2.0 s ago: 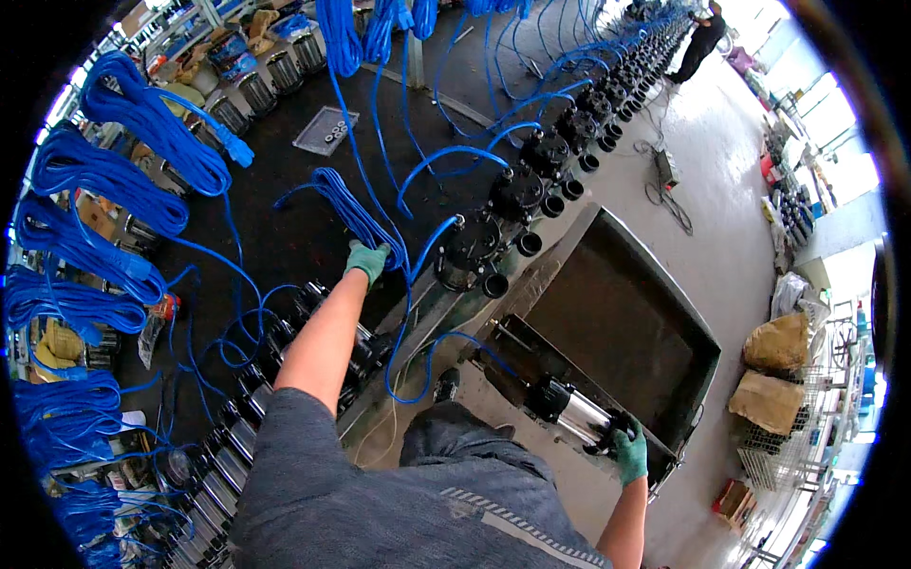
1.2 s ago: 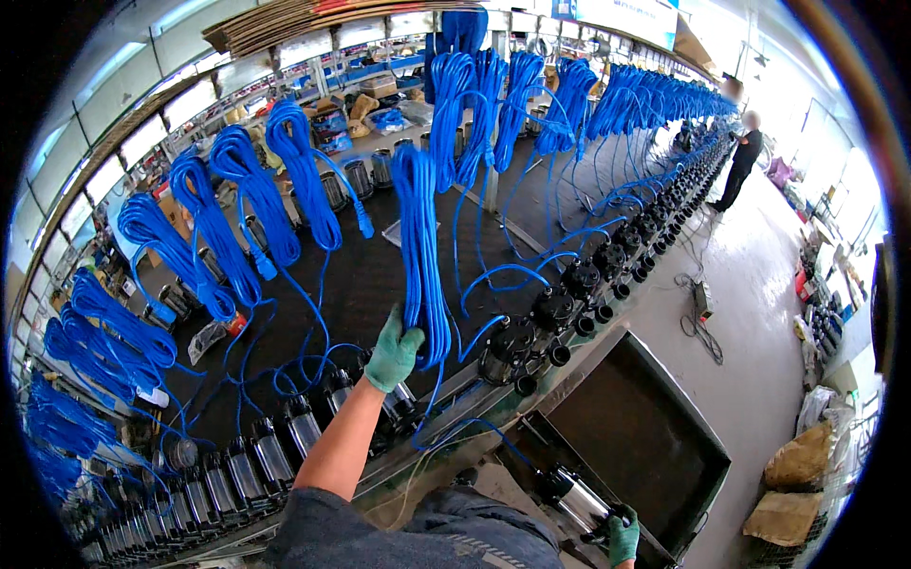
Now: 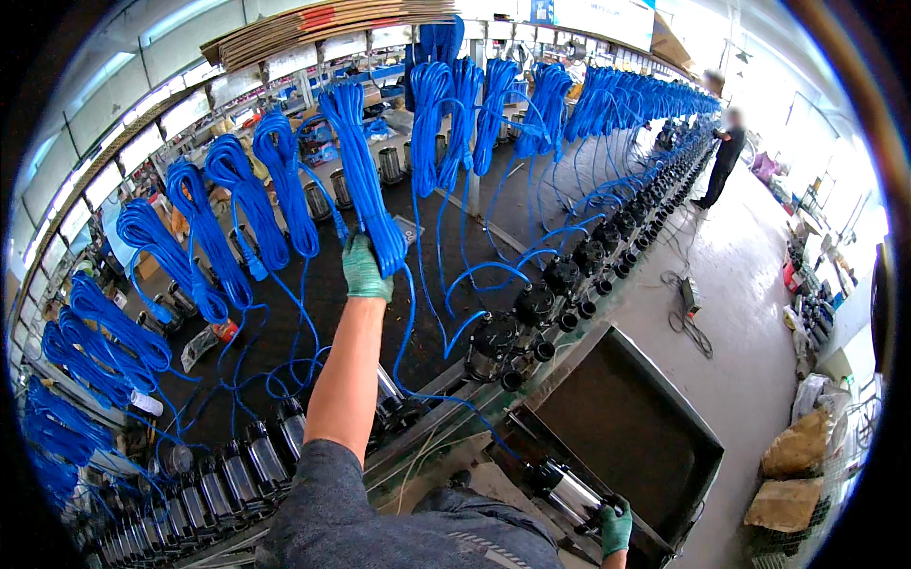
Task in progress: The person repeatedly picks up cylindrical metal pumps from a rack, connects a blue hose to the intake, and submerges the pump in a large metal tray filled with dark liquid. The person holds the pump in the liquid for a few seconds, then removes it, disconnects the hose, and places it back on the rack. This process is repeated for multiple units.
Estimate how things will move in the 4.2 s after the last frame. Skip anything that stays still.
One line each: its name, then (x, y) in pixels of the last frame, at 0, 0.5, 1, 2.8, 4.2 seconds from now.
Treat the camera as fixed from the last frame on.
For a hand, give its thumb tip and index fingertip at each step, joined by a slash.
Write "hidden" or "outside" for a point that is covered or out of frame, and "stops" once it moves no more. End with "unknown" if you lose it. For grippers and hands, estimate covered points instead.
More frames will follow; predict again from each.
coiled blue cable bundle: (362, 178) (352, 195) (344, 214) (353, 170) (353, 170)
steel pump with black ends: (569, 495) (569, 489) (435, 365) (422, 359) (422, 359)
steel pump with black ends: (492, 344) (492, 344) (492, 344) (548, 461) (565, 489)
left hand: (361, 230)/(370, 220) (342, 223)/(346, 211) (329, 222)/(334, 210) (548, 395)/(537, 426) (536, 485)/(533, 455)
right hand: (604, 509)/(611, 497) (604, 516)/(605, 497) (469, 391)/(471, 386) (559, 503)/(570, 487) outside

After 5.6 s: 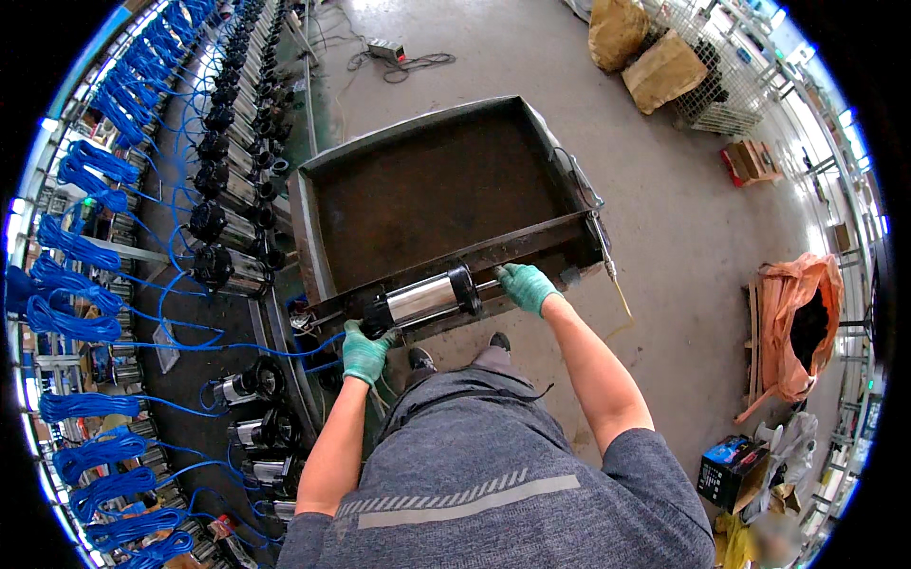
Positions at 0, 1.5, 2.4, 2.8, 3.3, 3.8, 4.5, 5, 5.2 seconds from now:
air inflator gun with hose: (602, 245) (602, 245) (602, 245) (602, 245) (602, 245) (602, 245) (590, 209) (548, 301) (540, 301)
right hand: (497, 271)/(500, 278) (507, 266)/(508, 276) (500, 271)/(497, 275) (512, 296)/(498, 276) (500, 273)/(499, 278) (511, 262)/(517, 264) (573, 220)/(584, 214) (525, 267)/(520, 274) (519, 265)/(514, 274)

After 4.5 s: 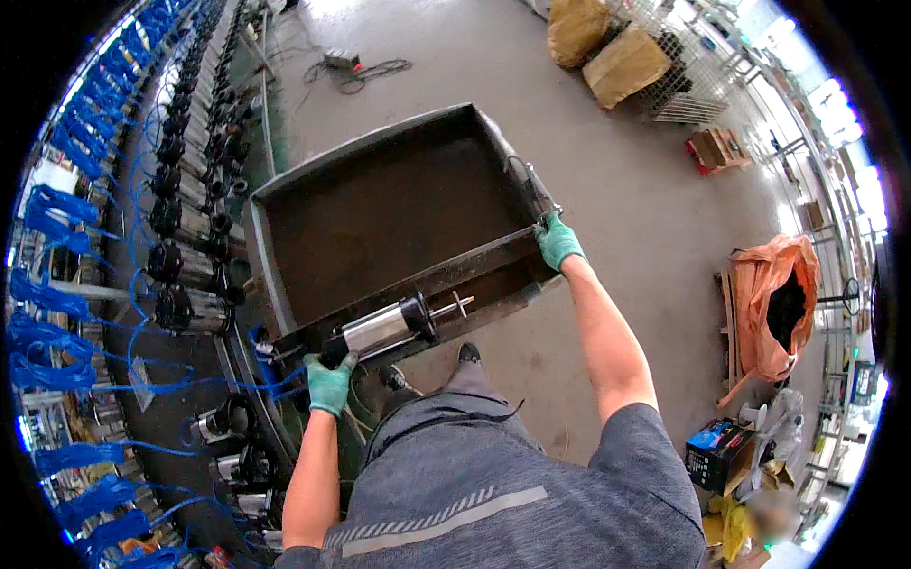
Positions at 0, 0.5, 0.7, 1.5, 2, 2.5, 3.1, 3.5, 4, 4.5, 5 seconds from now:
metal T-handle fitting: (283, 354) (283, 354) (283, 354) (283, 354) (283, 354) (283, 354) (299, 347) (290, 352) (316, 361) stops
air inflator gun with hose: (548, 220) (507, 323) (499, 322) (498, 324) (558, 234) (558, 244) (559, 256) stops
left hand: (354, 354)/(327, 350) (354, 353)/(325, 351) (355, 354)/(326, 350) (354, 353)/(324, 349) (356, 353)/(328, 347) (365, 351)/(325, 346) (287, 362)/(289, 347) (285, 357)/(284, 350) (299, 361)/(309, 361) (308, 363)/(313, 351) (308, 357)/(314, 355)
right hand: (531, 231)/(543, 224) (482, 286)/(478, 294) (477, 284)/(472, 293) (474, 287)/(468, 292) (562, 236)/(563, 237) (490, 232)/(499, 222) (403, 291)/(413, 291) stops

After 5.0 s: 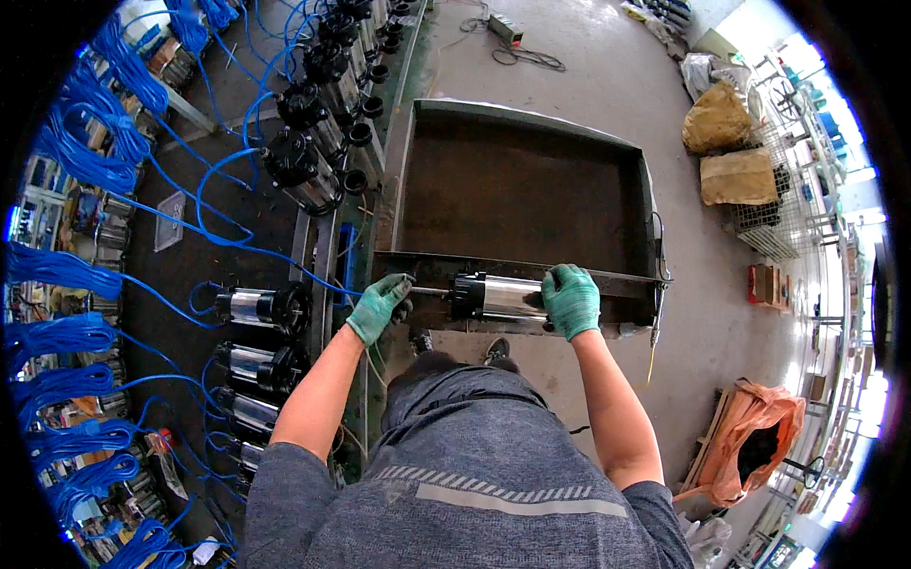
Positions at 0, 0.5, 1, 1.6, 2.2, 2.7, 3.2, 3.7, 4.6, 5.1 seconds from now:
left hand: (410, 286)/(413, 285) (412, 276)/(411, 295) (411, 300)/(412, 284) (406, 294)/(407, 288) (408, 275)/(410, 290) (410, 299)/(398, 288) (406, 291)/(406, 286) (400, 294)/(397, 279) (406, 288)/(408, 285) (403, 303)/(407, 289)

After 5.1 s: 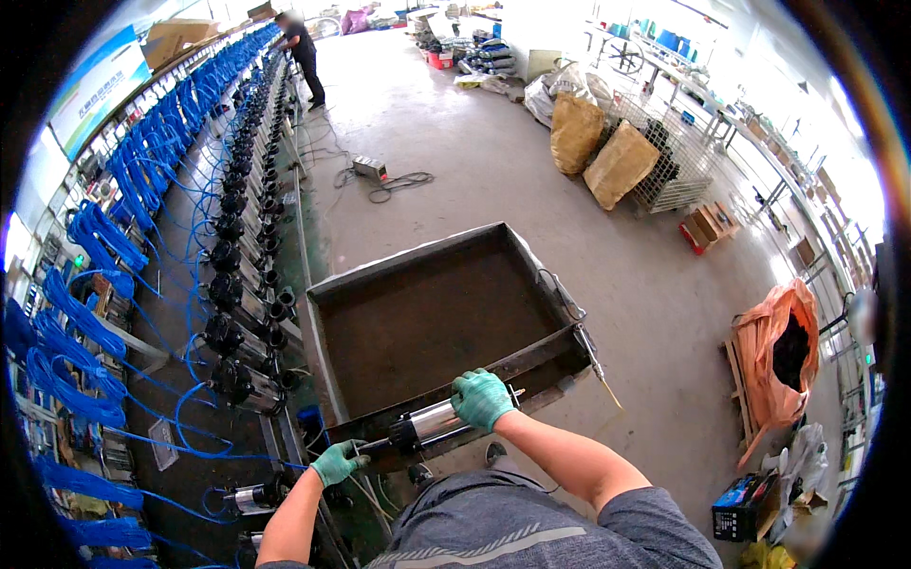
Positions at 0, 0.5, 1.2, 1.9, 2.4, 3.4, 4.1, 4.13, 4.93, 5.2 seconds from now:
air inflator gun with hose: (589, 353) (589, 353) (584, 346) (399, 450) (353, 481) (347, 475) (400, 431) (417, 428) (591, 344) (581, 343)
left hand: (368, 459)/(368, 447) (364, 461)/(363, 455) (363, 469)/(355, 457) (354, 423)/(370, 423) (329, 445)/(340, 453) (346, 440)/(354, 452) (364, 399)/(370, 399) (380, 394)/(388, 394) (363, 480)/(358, 476) (334, 474)/(324, 463)
right hand: (455, 395)/(460, 391) (452, 397)/(457, 392) (584, 359)/(589, 358) (448, 458)/(439, 441) (455, 392)/(458, 387) (462, 391)/(462, 386) (451, 442)/(442, 412) (451, 446)/(443, 413) (593, 360)/(600, 360) (553, 372)/(558, 363)

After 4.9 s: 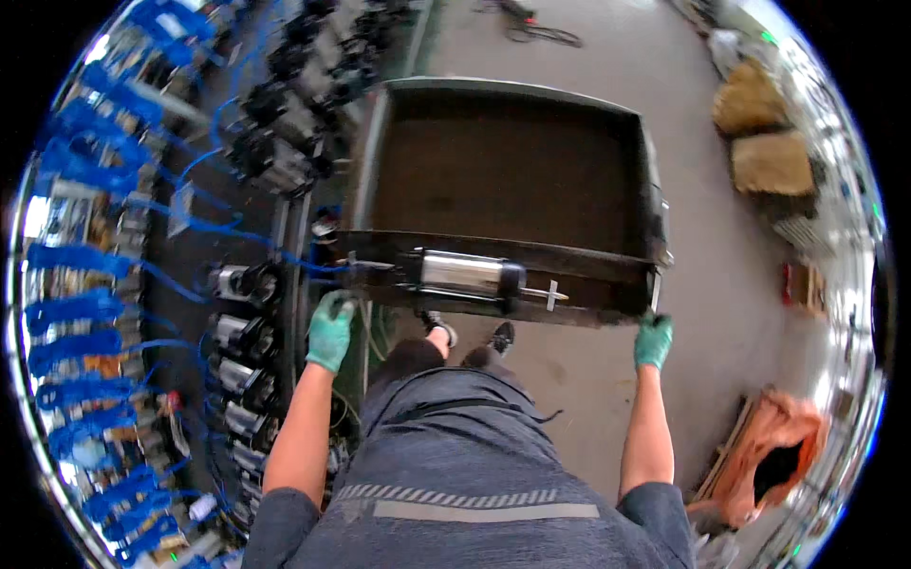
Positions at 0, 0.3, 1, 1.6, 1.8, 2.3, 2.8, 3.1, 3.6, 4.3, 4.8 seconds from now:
steel pump with black ends: (463, 275) (463, 275) (525, 228) (503, 197) (493, 199) (477, 196) stops
left hand: (347, 304)/(345, 296) (324, 286)/(320, 270) (323, 262)/(325, 250) (381, 218)/(384, 212) (377, 214)/(377, 211) (373, 212)/(374, 206) (374, 211)/(369, 204) (371, 210)/(365, 210) stops
right hand: (646, 312)/(652, 317) (603, 297)/(613, 290) (588, 226)/(588, 218) (536, 191)/(539, 183) (524, 192)/(526, 183) (517, 193)/(523, 185) (590, 219)/(598, 230) (586, 220)/(594, 234) stops

